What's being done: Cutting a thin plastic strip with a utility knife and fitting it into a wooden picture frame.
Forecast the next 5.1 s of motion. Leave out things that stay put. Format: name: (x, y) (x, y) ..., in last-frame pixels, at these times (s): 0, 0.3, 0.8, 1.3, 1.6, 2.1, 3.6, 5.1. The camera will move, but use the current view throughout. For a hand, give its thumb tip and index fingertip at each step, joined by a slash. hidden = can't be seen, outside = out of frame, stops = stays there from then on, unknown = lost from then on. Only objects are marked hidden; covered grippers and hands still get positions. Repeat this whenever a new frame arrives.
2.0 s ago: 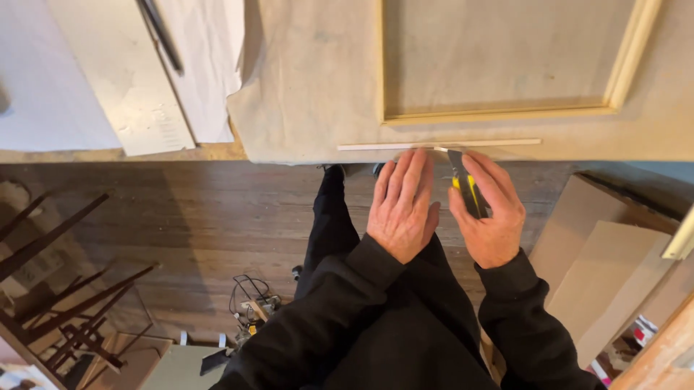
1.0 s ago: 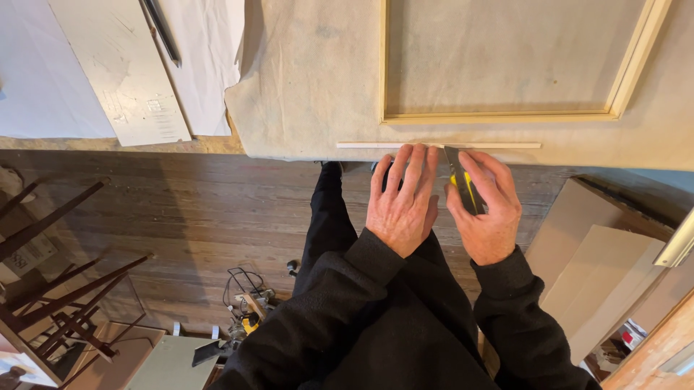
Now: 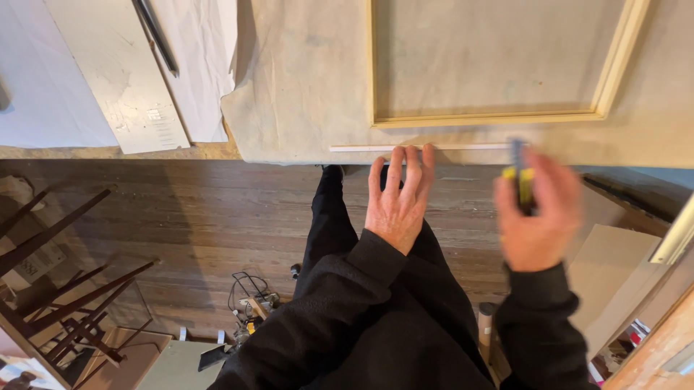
yellow and black utility knife: (523, 186) (683, 113) outside stops
thin white plastic strip: (432, 147) (432, 144) (432, 145) (428, 147) (430, 148) (426, 150) (445, 147) (304, 384)
left hand: (409, 179)/(423, 144) (422, 194)/(432, 149) (428, 201)/(430, 154) (422, 200)/(427, 158) (420, 201)/(425, 158) (410, 192)/(420, 160) (424, 203)/(435, 170) (331, 342)/(315, 310)
right hand: (508, 179)/(528, 147) outside (577, 147)/(578, 136) (500, 149)/(498, 144) (508, 148)/(505, 147) (447, 157)/(446, 153) (383, 148)/(386, 143) (272, 377)/outside

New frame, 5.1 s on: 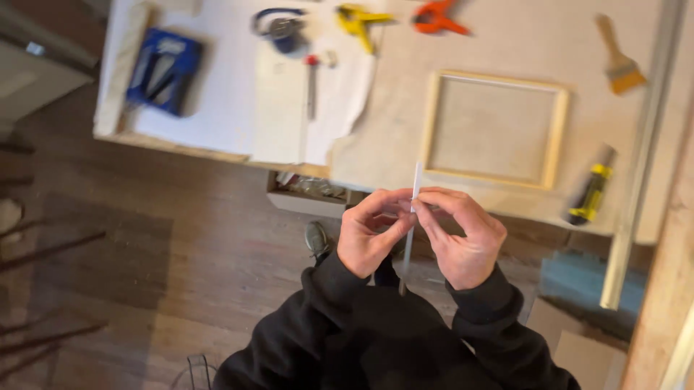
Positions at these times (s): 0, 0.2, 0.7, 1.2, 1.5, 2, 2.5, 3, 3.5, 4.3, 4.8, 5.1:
thin white plastic strip: (411, 227) (325, 246) (169, 297) (148, 302) (146, 301) (149, 285) (190, 255) (194, 264) (204, 253) (172, 255) stops
left hand: (419, 219)/(415, 196) (337, 233)/(325, 206) (180, 297)/(160, 274) (165, 299)/(143, 275) (159, 295)/(138, 271) (163, 284)/(144, 255) (187, 247)/(173, 225) (191, 260)/(178, 243) (201, 249)/(195, 230) (193, 260)/(196, 242) stops
right hand: (411, 197)/(417, 197) (312, 222)/(313, 218) (177, 279)/(154, 270) (145, 284)/(122, 280) (148, 279)/(121, 268) (148, 261)/(127, 253) (233, 210)/(234, 211) (322, 183)/(332, 177) (218, 277)/(215, 257) (163, 272)/(151, 271) (169, 270)/(160, 271) (164, 271)/(150, 271)

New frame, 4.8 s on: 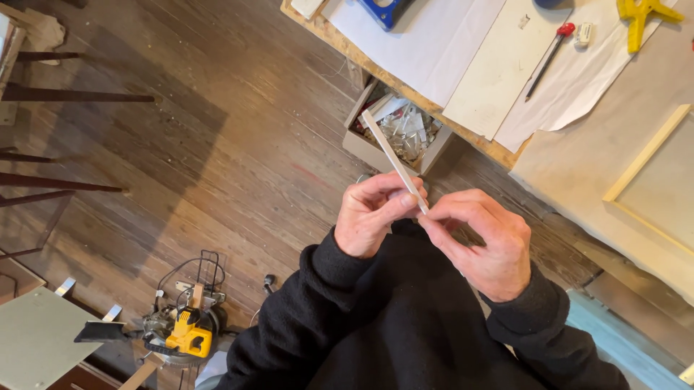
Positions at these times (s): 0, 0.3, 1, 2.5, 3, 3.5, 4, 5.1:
thin white plastic strip: (413, 192) (413, 189) (389, 182) (380, 172) (365, 148) (370, 145) (370, 147) (378, 139)
left hand: (410, 198)/(413, 180) (410, 195)/(414, 178) (380, 179)/(383, 162) (383, 188)/(387, 166) (418, 215)/(423, 199) (422, 215)/(428, 201) (421, 217)/(427, 203) (424, 214)/(432, 200)
right hand: (427, 211)/(429, 211) (429, 213)/(426, 209) (433, 194)/(430, 195) (428, 227)/(433, 226) (434, 229)/(439, 231) (437, 233)/(440, 232) (436, 233)/(441, 236) (440, 236)/(448, 239)

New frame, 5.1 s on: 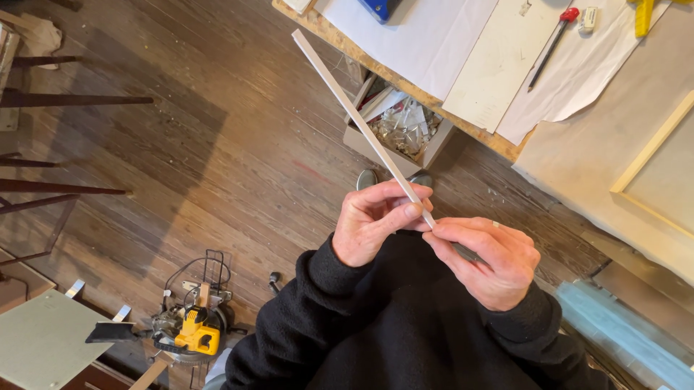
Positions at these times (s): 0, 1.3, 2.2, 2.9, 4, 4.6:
thin white plastic strip: (365, 130) (289, 175) (584, 260) outside outside outside
left hand: (415, 207)/(424, 192) (329, 208)/(328, 197) (529, 242)/(540, 240) (682, 279)/(680, 275) outside outside
right hand: (431, 229)/(437, 231) (435, 144)/(441, 143) (675, 303)/(683, 290) outside outside outside

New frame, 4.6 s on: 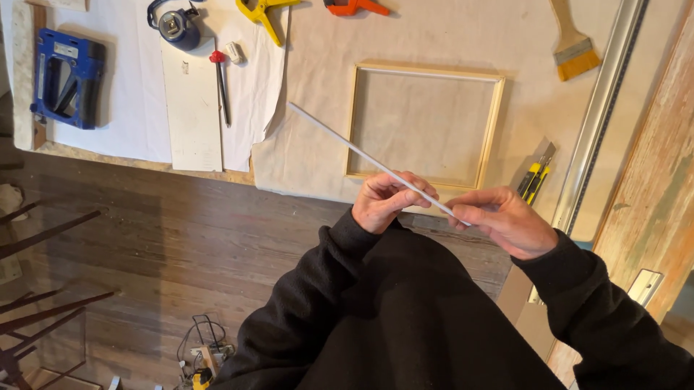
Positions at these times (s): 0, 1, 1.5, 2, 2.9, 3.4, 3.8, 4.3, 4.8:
thin white plastic strip: (380, 166) (416, 175) (418, 175) (421, 178) stops
light wooden picture frame: (425, 128) (425, 128) (425, 128) (425, 128) (440, 116) stops
left hand: (414, 195)/(420, 184) (390, 202)/(394, 172) (393, 200)/(394, 172) (393, 200)/(395, 172) (391, 192)/(398, 171) (384, 175)/(391, 176) (375, 172)/(381, 174) (377, 172)/(377, 168) (374, 180)/(359, 165)
right hand: (460, 212)/(450, 205) (479, 184)/(478, 179) (477, 183)/(475, 178) (477, 187)/(475, 183) (478, 191)/(479, 176) (481, 194)/(480, 186) (477, 195)/(479, 189) (395, 188)/(394, 177) (378, 177)/(376, 173)

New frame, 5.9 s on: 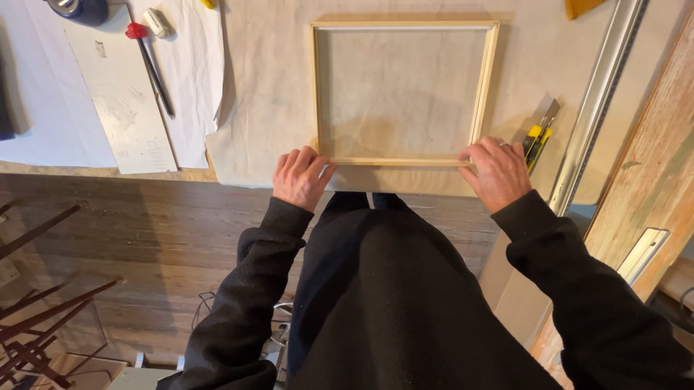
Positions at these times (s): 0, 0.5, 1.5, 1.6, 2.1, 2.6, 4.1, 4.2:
light wooden picture frame: (402, 93) (403, 94) (399, 95) (399, 96) (409, 90) (384, 118) (378, 96) (378, 96)
left hand: (333, 162)/(325, 163) (333, 164)/(323, 161) (329, 166)/(319, 164) (329, 167)/(320, 165) (355, 185)/(347, 180) (418, 186)/(383, 171) outside outside
right hand: (465, 169)/(466, 157) (467, 169)/(466, 158) (440, 170)/(438, 160) (462, 171)/(463, 160) (456, 124)/(467, 98) (389, 76)/(402, 43) (451, 143)/(462, 121) (452, 141)/(461, 125)

